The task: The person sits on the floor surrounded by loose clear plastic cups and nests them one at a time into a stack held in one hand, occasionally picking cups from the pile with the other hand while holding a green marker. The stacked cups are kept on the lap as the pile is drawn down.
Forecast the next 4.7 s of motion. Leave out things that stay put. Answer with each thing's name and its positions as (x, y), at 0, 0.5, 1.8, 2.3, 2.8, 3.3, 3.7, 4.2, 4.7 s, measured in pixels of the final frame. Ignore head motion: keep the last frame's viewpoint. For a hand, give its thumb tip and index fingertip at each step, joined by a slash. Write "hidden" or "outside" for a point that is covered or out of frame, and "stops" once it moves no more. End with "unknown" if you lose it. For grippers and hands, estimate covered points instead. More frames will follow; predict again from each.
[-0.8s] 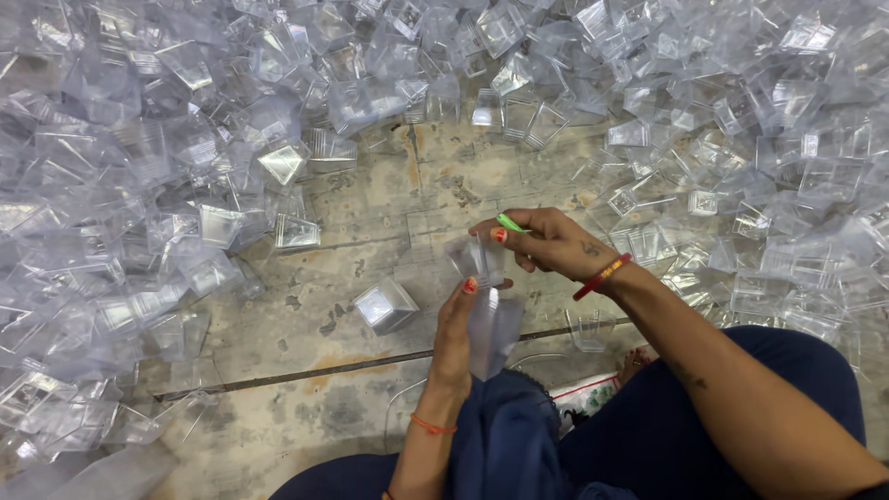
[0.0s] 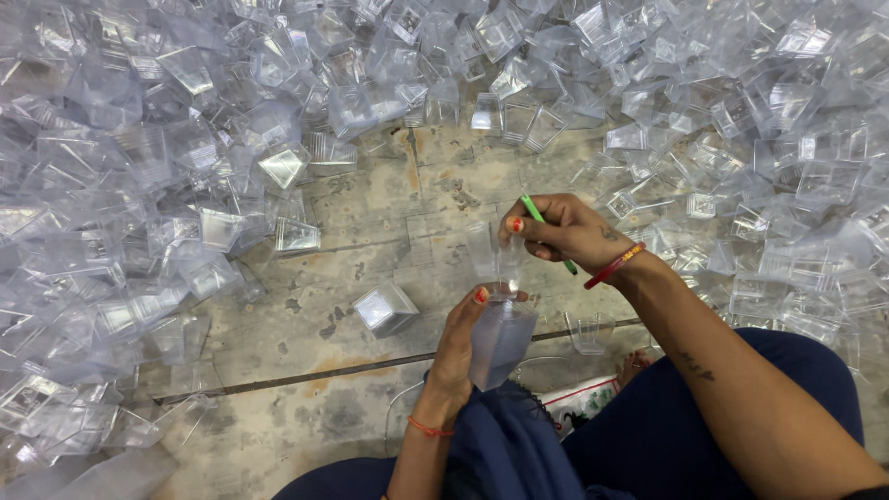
stack of clear plastic cups: (499, 343) (488, 335) (513, 348) (516, 349) (512, 348) (501, 335) (483, 331) (487, 332) (488, 336)
green marker: (545, 229) (515, 253) (522, 233) (524, 233) (530, 221) (531, 225) (513, 234) (531, 233) (535, 222)
clear plastic cup: (493, 251) (484, 292) (483, 254) (480, 250) (497, 257) (509, 271) (483, 269) stops
left hand: (479, 291)/(514, 296) (447, 282)/(505, 283) (489, 295)/(524, 307) (492, 294)/(523, 305) (491, 293)/(516, 299) (463, 286)/(497, 276) (446, 292)/(472, 286) (492, 294)/(479, 278) (462, 289)/(483, 290)
right hand: (511, 225)/(506, 242) (491, 274)/(490, 282) (500, 248)/(495, 243) (503, 247)/(502, 241) (508, 239)/(503, 237) (511, 238)/(508, 250) (503, 281)/(508, 239) (519, 288)/(489, 246) (512, 254)/(508, 245)

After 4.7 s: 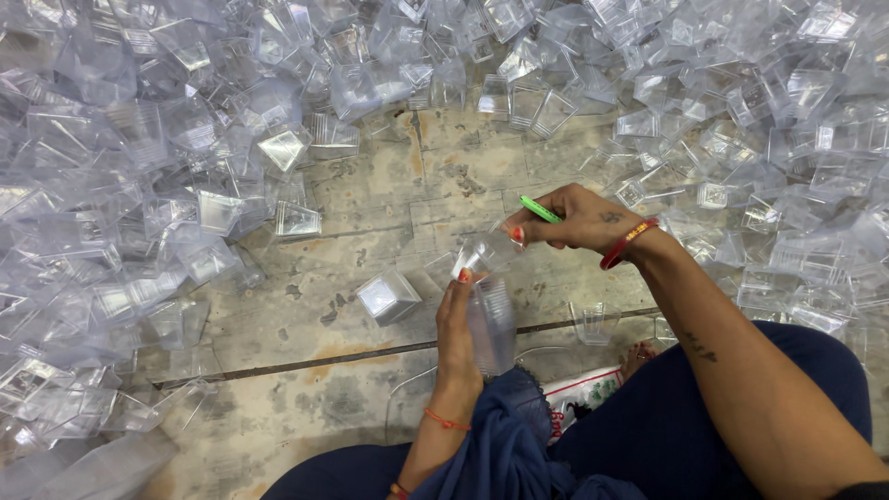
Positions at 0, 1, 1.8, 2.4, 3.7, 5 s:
stack of clear plastic cups: (490, 325) (496, 331) (491, 332) (514, 337) (510, 329) (502, 332)
green marker: (540, 210) (510, 240) (577, 111) (536, 246) (555, 233) (532, 264)
clear plastic cup: (485, 254) (490, 284) hidden hidden hidden hidden
clear plastic cup: (551, 112) (551, 112) (556, 112) (522, 280) hidden hidden
left hand: (465, 277)/(486, 278) (477, 280)/(493, 276) (461, 284)/(484, 283) (503, 281)/(495, 258) (512, 295)/(496, 253) (501, 286)/(487, 249)
right hand: (517, 242)/(512, 233) (495, 268)/(490, 245) (552, 109)/(572, 105) (517, 269)/(510, 267) (530, 245)/(513, 234) (507, 276)/(513, 272)

